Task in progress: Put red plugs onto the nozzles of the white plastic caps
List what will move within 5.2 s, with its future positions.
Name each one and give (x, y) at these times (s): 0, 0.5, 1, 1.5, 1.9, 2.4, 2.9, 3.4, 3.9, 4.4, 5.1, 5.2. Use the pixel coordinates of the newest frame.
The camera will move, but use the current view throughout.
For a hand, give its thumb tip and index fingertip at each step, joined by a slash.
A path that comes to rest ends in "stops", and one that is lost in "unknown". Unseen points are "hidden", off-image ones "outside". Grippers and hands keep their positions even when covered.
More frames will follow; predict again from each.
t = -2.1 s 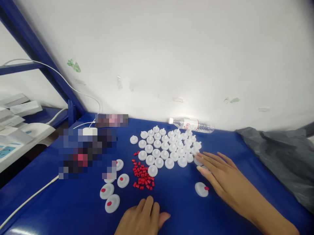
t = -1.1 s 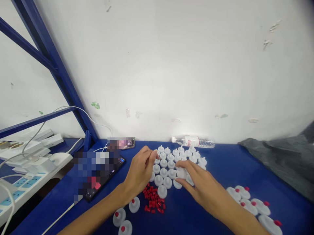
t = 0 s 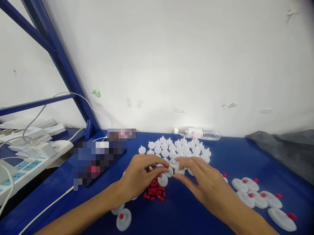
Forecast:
white plastic cap: (180, 171) (177, 172) (177, 167) (219, 161) (218, 165) stops
white plastic cap: hidden hidden hidden (206, 158) (206, 157) (205, 148) (184, 177) (175, 173) (177, 176) (174, 181) (209, 152) (208, 154)
small red plug: hidden (167, 170) (169, 168) (218, 156) (219, 157) (221, 159) (223, 162) stops
small red plug: hidden hidden hidden hidden hidden hidden (179, 181) (175, 179) (172, 176) (190, 161) (209, 145) (209, 149)
left hand: (169, 169)/(170, 169) (164, 171)/(168, 172) (167, 171)/(167, 173) (161, 167)/(163, 170) (165, 195)/(166, 198) (167, 180)/(171, 185) (174, 181)/(183, 183) (171, 176)/(178, 177) (162, 175)/(173, 179) (161, 181)/(167, 193) (164, 168)/(166, 172) (165, 172)/(170, 173)
right hand: (178, 176)/(179, 172) (176, 180)/(174, 175) (180, 170)/(172, 160) (215, 157)/(218, 158) (205, 155)/(203, 154) (201, 151)/(202, 152) (179, 188)/(185, 185) (178, 183)/(179, 184) (179, 184)/(176, 185) (180, 188)/(174, 192) (208, 147)/(207, 147) (208, 149)/(207, 150)

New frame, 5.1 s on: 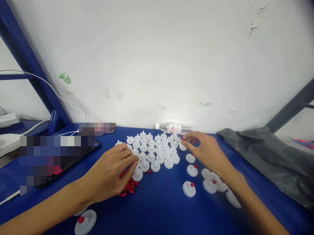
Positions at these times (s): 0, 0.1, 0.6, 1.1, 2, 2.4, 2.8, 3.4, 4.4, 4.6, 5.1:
white plastic cap: (183, 146) (182, 148) (181, 153) stops
white plastic cap: (183, 146) (183, 146) (184, 146) (188, 138) (156, 166) (153, 172) (154, 162) (187, 147) stops
white plastic cap: hidden hidden hidden hidden (179, 142) (179, 142) (179, 142) (179, 142) (181, 139) (167, 153) (156, 164)
small red plug: (184, 139) (183, 143) (183, 149) stops
small red plug: hidden hidden hidden hidden hidden hidden (147, 163) hidden hidden (189, 143) (189, 143)
left hand: (136, 163)/(139, 167) (137, 167)/(143, 168) (146, 174)/(148, 175) (151, 162)/(151, 163) (145, 165)/(149, 163) (137, 165)/(138, 178) (145, 166)/(146, 168) (140, 166)/(140, 170) (145, 175)/(146, 179) (144, 164)/(147, 163) (145, 164)/(151, 163)
right hand: (183, 141)/(183, 142) (183, 144)/(182, 145) (183, 141)/(182, 144) (185, 138)/(182, 135) (156, 171)/(150, 159) (159, 175)/(148, 175) (165, 170)/(149, 167) (187, 141)/(189, 152) (180, 142)/(176, 137) (167, 158)/(161, 150) (157, 170)/(150, 161)

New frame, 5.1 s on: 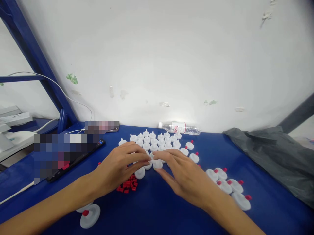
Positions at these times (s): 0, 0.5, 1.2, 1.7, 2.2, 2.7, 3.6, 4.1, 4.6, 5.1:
white plastic cap: (158, 163) (158, 164) (181, 140) (199, 149) hidden hidden (202, 152) stops
white plastic cap: (177, 136) (177, 136) (177, 136) (177, 136) (177, 136) (180, 133) (158, 163) (156, 164) (151, 163) (150, 164)
small red plug: (150, 162) (147, 160) (176, 135) hidden hidden hidden (205, 148) stops
left hand: (148, 161)/(154, 161) (148, 162)/(148, 164) (143, 157)/(144, 162) (141, 158)/(139, 164) (139, 184)/(140, 187) (136, 184)/(132, 193) (147, 162)/(148, 161) (148, 164)/(148, 163) (143, 162)/(141, 173) (142, 161)/(139, 176)
right hand: (159, 169)/(152, 159) (157, 170)/(154, 164) (182, 145)/(174, 139) (197, 140)/(200, 149) (177, 137)/(175, 135) (179, 131)/(181, 136) (158, 167)/(154, 160) (154, 171)/(150, 166) (157, 169)/(151, 179) (155, 173)/(148, 180)

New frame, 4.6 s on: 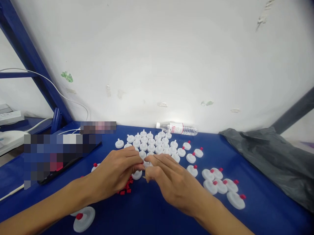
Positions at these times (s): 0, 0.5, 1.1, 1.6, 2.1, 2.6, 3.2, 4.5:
white plastic cap: (148, 164) (146, 165) (152, 156) (152, 165) (148, 163) (199, 138) (195, 146) (195, 146)
small red plug: hidden hidden hidden hidden hidden (198, 134) (198, 142) (198, 142)
left hand: (140, 163)/(138, 174) (139, 162)/(136, 177) (143, 157)/(140, 166) (137, 165)/(135, 178) (143, 162)/(141, 176) (139, 170)/(136, 173) (147, 160)/(148, 160) (136, 170)/(138, 172)
right hand: (155, 170)/(148, 180) (152, 174)/(145, 181) (144, 166)/(148, 145) (145, 172)/(144, 155) (150, 168)/(143, 157) (197, 133)/(198, 134) (158, 164)/(156, 146) (156, 166)/(153, 154)

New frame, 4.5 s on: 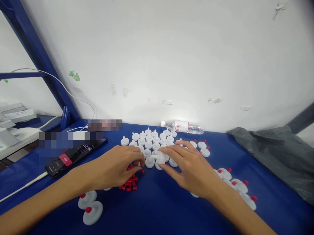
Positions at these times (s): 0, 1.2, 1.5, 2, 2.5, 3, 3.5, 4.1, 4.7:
white plastic cap: (162, 157) (159, 160) (158, 161) (155, 167) (156, 164) (155, 170) (151, 175) (205, 129) (214, 153)
small red plug: hidden (149, 160) (149, 158) (149, 162) (150, 168) (147, 173) (146, 177) (200, 124) hidden
left hand: (141, 167)/(143, 169) (149, 160)/(153, 158) (145, 159)/(149, 162) (144, 163)/(146, 174) (152, 174)/(153, 152) (147, 177)/(162, 156) (146, 185)/(162, 159) (145, 161)/(144, 166) (141, 177)/(137, 183)
right hand: (162, 163)/(159, 152) (161, 166)/(157, 155) (158, 168)/(155, 153) (157, 172)/(150, 159) (157, 168)/(151, 157) (156, 173)/(150, 161) (154, 175)/(147, 165) (199, 127)/(200, 126) (205, 136)/(205, 139)

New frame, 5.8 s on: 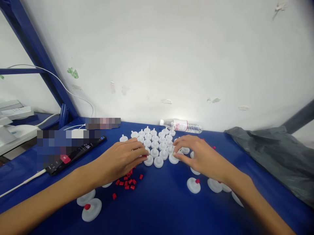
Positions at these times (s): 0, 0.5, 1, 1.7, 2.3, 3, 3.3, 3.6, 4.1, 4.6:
white plastic cap: (178, 153) (162, 157) (159, 162) (159, 162) (152, 160) (175, 149) (210, 151) stops
white plastic cap: hidden hidden hidden hidden hidden hidden (172, 132) (172, 132) (173, 131) (174, 121)
small red plug: hidden (149, 158) (152, 165) (152, 166) (152, 168) (172, 152) (210, 145) hidden hidden hidden
small red plug: (141, 177) (140, 219) (140, 219) (140, 219) (140, 219) (140, 219) hidden hidden hidden hidden
left hand: (145, 159)/(148, 159) (146, 160)/(151, 159) (148, 164)/(158, 165) (151, 166)/(155, 168) (153, 171)/(157, 152) (150, 172)/(148, 165) (154, 223)/(144, 206) (147, 218)/(143, 209) (153, 130)/(152, 134) (166, 110)/(169, 113)
right hand: (175, 154)/(175, 155) (162, 161)/(158, 160) (156, 164)/(153, 161) (156, 163)/(152, 163) (155, 167)/(151, 167) (174, 152)/(172, 152) (206, 147)/(207, 150) (204, 155)/(203, 156) (170, 134)/(168, 129) (174, 119)/(169, 117)

